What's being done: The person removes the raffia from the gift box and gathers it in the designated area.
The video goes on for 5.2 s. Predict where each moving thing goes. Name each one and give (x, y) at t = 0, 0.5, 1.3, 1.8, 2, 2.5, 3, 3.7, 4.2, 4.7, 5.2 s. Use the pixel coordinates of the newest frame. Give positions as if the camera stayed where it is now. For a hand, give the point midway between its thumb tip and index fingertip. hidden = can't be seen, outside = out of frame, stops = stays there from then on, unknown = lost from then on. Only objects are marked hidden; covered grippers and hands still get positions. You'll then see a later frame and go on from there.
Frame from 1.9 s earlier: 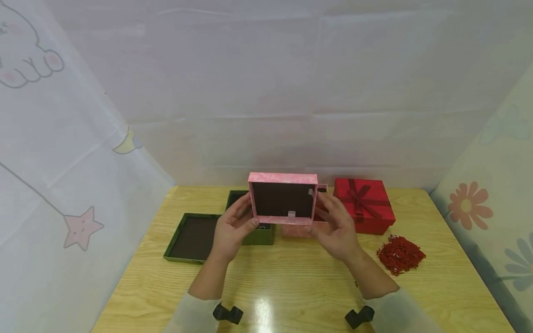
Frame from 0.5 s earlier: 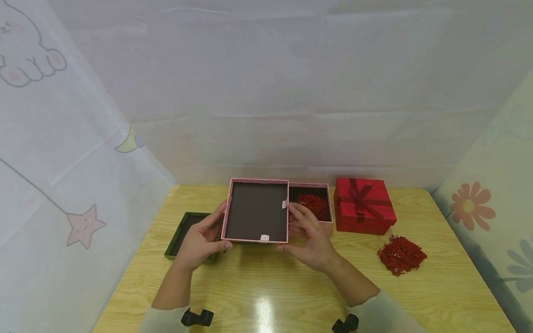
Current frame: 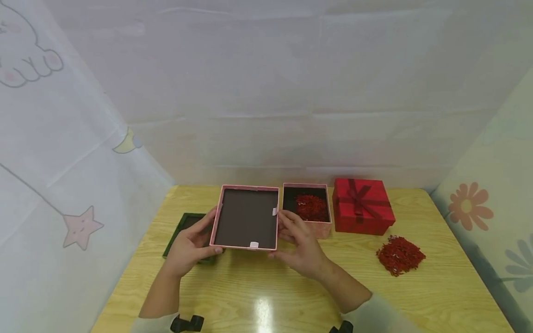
pink box lid: (246, 218) (233, 227) (211, 243) (202, 254) (198, 259) (188, 276) (179, 293) (181, 297) (186, 288) (190, 280) (192, 280)
left hand: (211, 230) (198, 238) (172, 254) (163, 265) (159, 270) (149, 285) (138, 301) (142, 300) (148, 297) (151, 290) (154, 283)
right hand: (267, 234) (254, 243) (233, 257) (223, 267) (219, 272) (211, 291) (203, 311) (204, 315) (207, 306) (208, 296) (213, 285)

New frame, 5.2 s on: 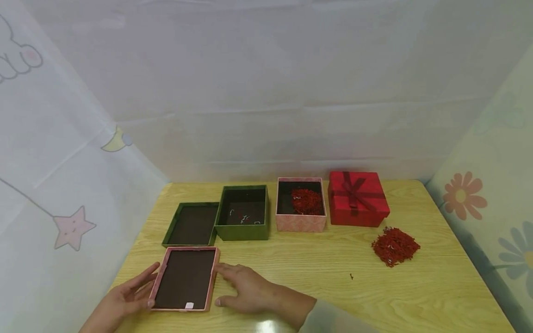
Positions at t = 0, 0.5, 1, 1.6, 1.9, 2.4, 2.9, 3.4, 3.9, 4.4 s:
left hand: (149, 281) (157, 263) (179, 246) (199, 236) (213, 231) (228, 222) (244, 214) (260, 208) (272, 204) unknown
right hand: (208, 282) (217, 274) (234, 261) (252, 249) (260, 241) (272, 227) (288, 211) (295, 203) (295, 196) unknown

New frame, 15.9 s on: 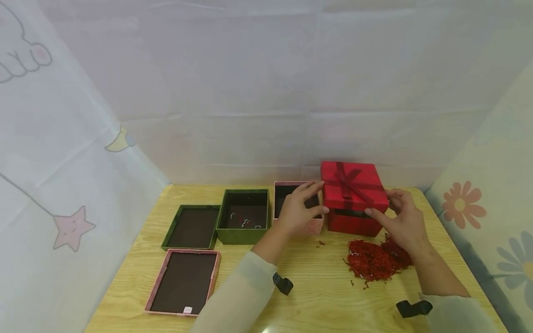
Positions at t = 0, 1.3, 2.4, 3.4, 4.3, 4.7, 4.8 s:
red box lid with ribbon bow: (353, 186) (329, 184) (302, 193) (284, 210) (267, 237) (256, 250) (254, 253)
left hand: (319, 195) (290, 193) (267, 204) (248, 222) (232, 250) (221, 263) (218, 266)
right hand: (372, 201) (347, 195) (320, 210) (302, 225) (286, 250) (278, 265) (276, 268)

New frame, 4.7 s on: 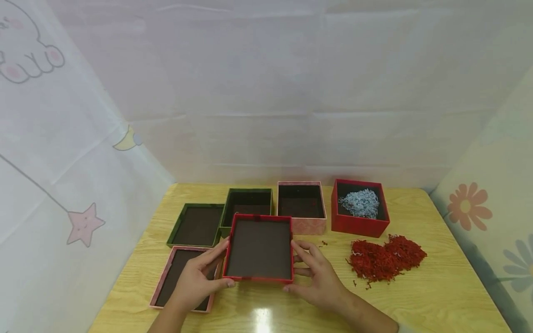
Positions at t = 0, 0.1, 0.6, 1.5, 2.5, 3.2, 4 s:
red box lid with ribbon bow: (259, 248) (257, 251) (253, 259) (255, 268) stops
left hand: (224, 261) (222, 263) (219, 270) (225, 278) (224, 278) (235, 267) (254, 248)
right hand: (280, 263) (279, 266) (273, 272) (272, 279) (275, 276) (280, 268) (301, 254)

